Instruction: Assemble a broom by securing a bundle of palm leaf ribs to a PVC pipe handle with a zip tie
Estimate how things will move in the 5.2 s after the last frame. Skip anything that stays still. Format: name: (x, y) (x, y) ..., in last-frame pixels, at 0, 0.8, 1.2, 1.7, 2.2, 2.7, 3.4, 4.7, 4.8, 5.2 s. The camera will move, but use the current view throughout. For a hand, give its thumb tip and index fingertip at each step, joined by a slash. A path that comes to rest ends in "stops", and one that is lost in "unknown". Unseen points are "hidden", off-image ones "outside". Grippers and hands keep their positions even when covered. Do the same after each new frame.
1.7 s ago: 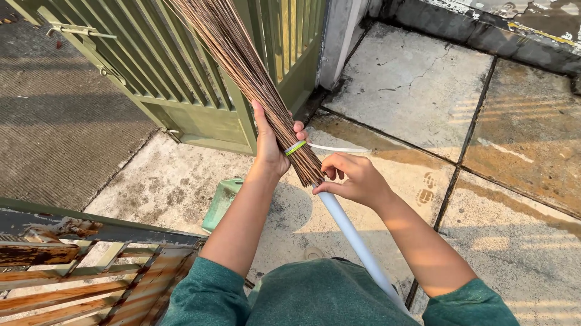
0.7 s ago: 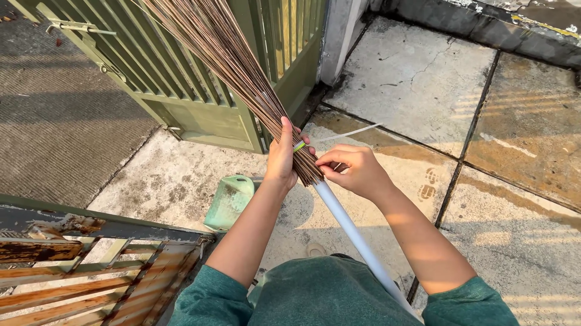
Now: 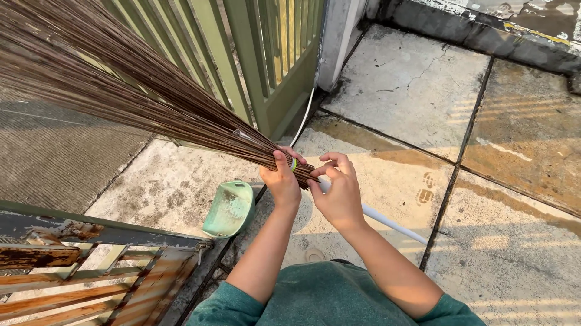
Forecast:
palm rib broom with PVC pipe handle: (261, 150) (262, 149) (262, 148) (263, 147) (271, 141) (268, 138) (270, 138) (255, 129) (255, 132) (257, 133)
left hand: (276, 149)/(283, 151) (274, 150)/(276, 150) (278, 149)/(279, 152) (278, 148)/(275, 144) (293, 144)/(283, 142) (286, 139)/(281, 138) (286, 136)/(280, 137) (260, 128)/(279, 141) (263, 131)/(280, 145) (269, 130)/(282, 147)
right hand: (311, 182)/(315, 178) (302, 192)/(305, 176) (310, 194)/(313, 179) (310, 182)/(303, 172) (308, 172)/(309, 174) (301, 169)/(308, 171) (302, 168)/(306, 167) (307, 197)/(306, 179) (303, 193)/(304, 177) (302, 199)/(298, 174)

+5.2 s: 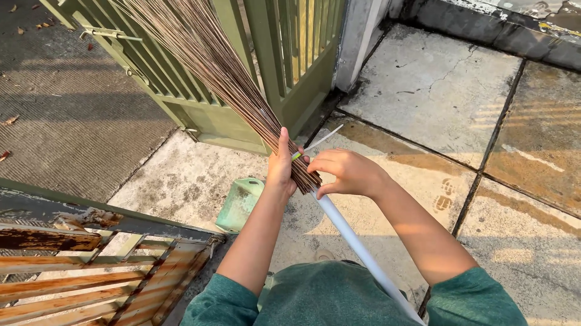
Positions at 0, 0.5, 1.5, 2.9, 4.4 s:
palm rib broom with PVC pipe handle: (271, 130) (273, 136) (266, 142) (284, 146) (289, 151)
left hand: (283, 128)/(295, 146) (291, 131)/(291, 148) (286, 137)/(285, 144) (307, 141)/(305, 156) (310, 145)/(311, 162)
right hand: (313, 198)/(310, 173) (311, 193)/(313, 181) (315, 193)/(316, 190) (327, 191)/(317, 177) (330, 189)/(330, 187)

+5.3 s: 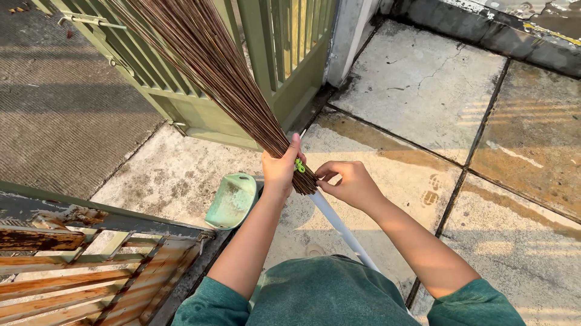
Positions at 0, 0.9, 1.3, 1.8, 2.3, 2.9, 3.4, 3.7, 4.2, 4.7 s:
palm rib broom with PVC pipe handle: (275, 142) (259, 151) (262, 148) (274, 146) (277, 133) (264, 136) (267, 141) (267, 133) (224, 106) (236, 127)
left hand: (296, 132)/(296, 149) (282, 139)/(280, 145) (287, 140)/(287, 150) (302, 134)/(299, 146) (303, 123)/(293, 135) (285, 122)/(285, 131) (290, 130)/(291, 142) (291, 122)/(289, 135) (241, 89)/(248, 98) (249, 117)/(265, 125)
right hand: (321, 184)/(318, 178) (313, 185)/(312, 164) (309, 172)/(311, 167) (313, 162)/(315, 165) (315, 155)/(319, 159) (316, 165)/(321, 149) (306, 157)/(310, 156) (309, 149)/(312, 152) (343, 149)/(344, 150) (318, 165)/(317, 146)

